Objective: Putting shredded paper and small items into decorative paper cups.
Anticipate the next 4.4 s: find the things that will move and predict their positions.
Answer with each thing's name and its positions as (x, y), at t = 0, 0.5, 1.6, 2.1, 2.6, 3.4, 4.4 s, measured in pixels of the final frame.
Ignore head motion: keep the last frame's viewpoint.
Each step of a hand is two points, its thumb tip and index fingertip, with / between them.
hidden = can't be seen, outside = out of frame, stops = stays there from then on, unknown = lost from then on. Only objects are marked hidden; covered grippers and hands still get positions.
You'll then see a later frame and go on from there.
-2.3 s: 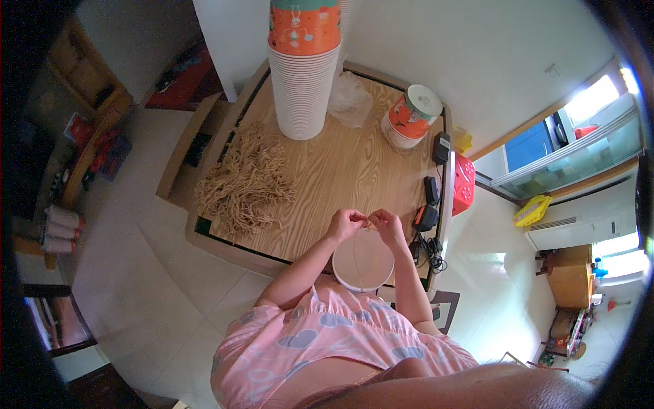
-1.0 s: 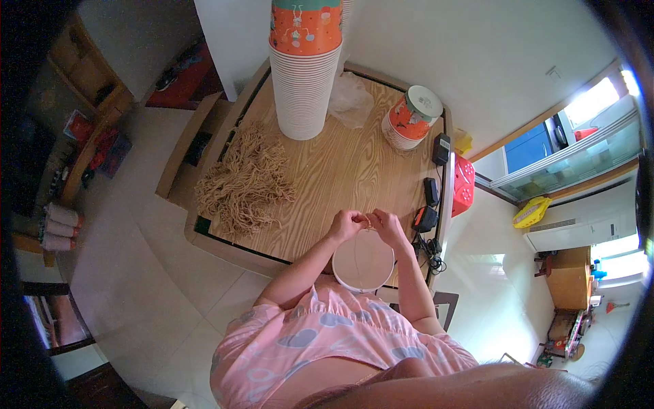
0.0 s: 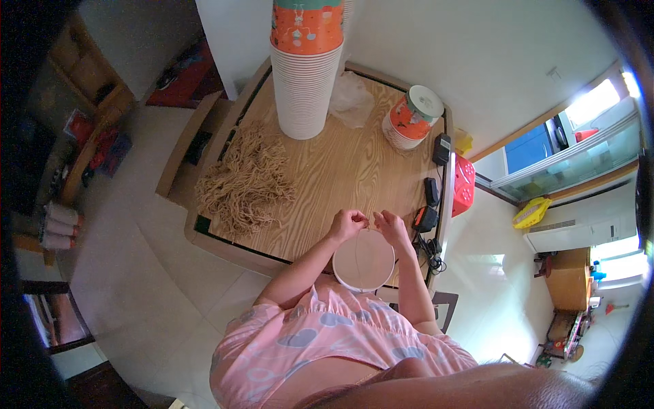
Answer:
right hand: (376, 215)/(381, 221) (367, 226)/(374, 227) (372, 223)/(376, 216) stops

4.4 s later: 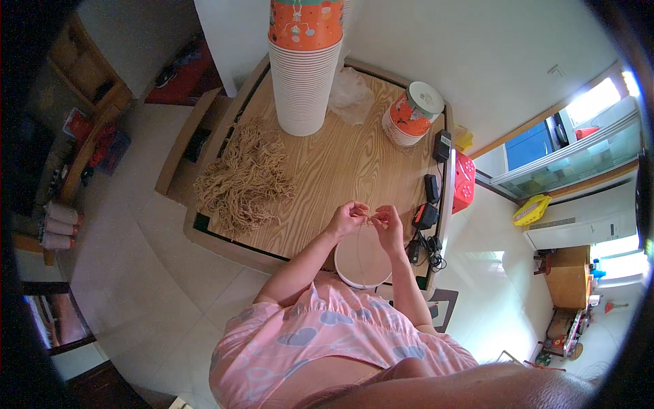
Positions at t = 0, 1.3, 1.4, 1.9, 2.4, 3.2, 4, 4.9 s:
right hand: (373, 220)/(379, 211) (388, 208)/(392, 206) (375, 222)/(378, 213) (372, 215)/(373, 213) (364, 223)/(367, 217) (368, 223)/(368, 223) (366, 223)/(368, 221) (368, 220)/(374, 214)

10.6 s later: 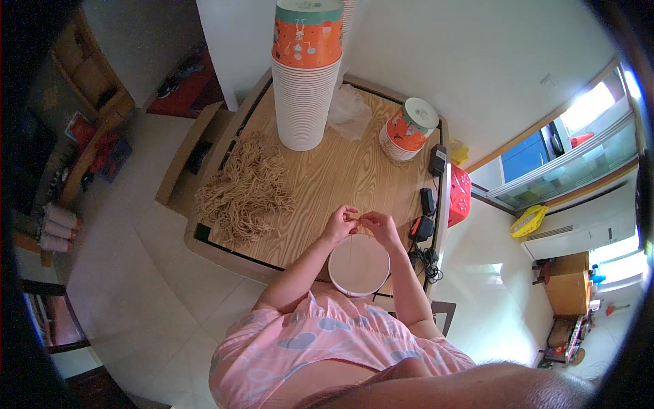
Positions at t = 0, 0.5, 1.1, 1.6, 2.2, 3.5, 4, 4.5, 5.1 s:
brown twisted paper string: (358, 222) (356, 226) (362, 236) (359, 237) (358, 233) (362, 231) (359, 231) stops
left hand: (359, 221)/(356, 211) (347, 223)/(344, 213) (357, 232)/(357, 231) (358, 227)/(357, 226) (361, 225)/(359, 224) (359, 229)/(359, 229) (360, 226)/(359, 226) stops
right hand: (363, 221)/(362, 220) (372, 229)/(372, 232) (368, 240)/(369, 240) (366, 244)/(369, 242) (363, 228)/(360, 232) (367, 227)/(364, 233) (365, 227)/(362, 230) (361, 229)/(361, 230) (362, 236)/(367, 228)

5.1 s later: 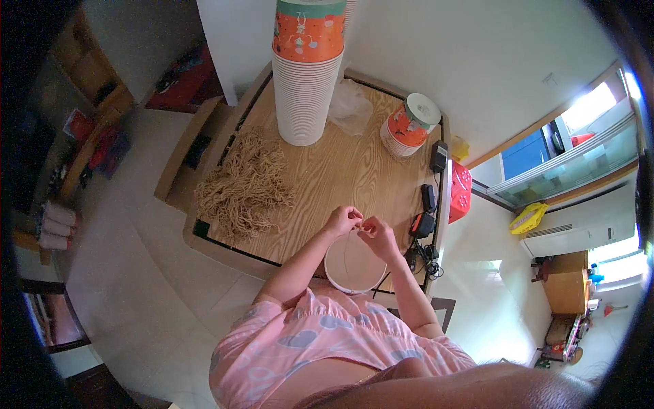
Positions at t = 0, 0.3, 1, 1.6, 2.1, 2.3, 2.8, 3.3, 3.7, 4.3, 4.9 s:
brown twisted paper string: (356, 229) (356, 228) (355, 230) (365, 243) (360, 248) (360, 248) (358, 249) (356, 250) (357, 249) (359, 248) (364, 247)
left hand: (360, 221)/(360, 219) (359, 219)/(359, 217) (356, 221)/(356, 219) (363, 239)/(363, 238) (361, 244)/(362, 242) (359, 246)/(358, 244) (354, 247)/(352, 245) (355, 243)/(354, 241) (357, 242)/(355, 239) stops
right hand: (362, 232)/(368, 225) (362, 224)/(364, 224) (362, 234)/(363, 234) (368, 244)/(372, 242) (368, 252)/(370, 247) (370, 251)/(371, 247) (368, 252)/(368, 249) (367, 253)/(367, 245) (367, 251)/(367, 244) (368, 251)/(368, 245) (372, 247)/(368, 243)

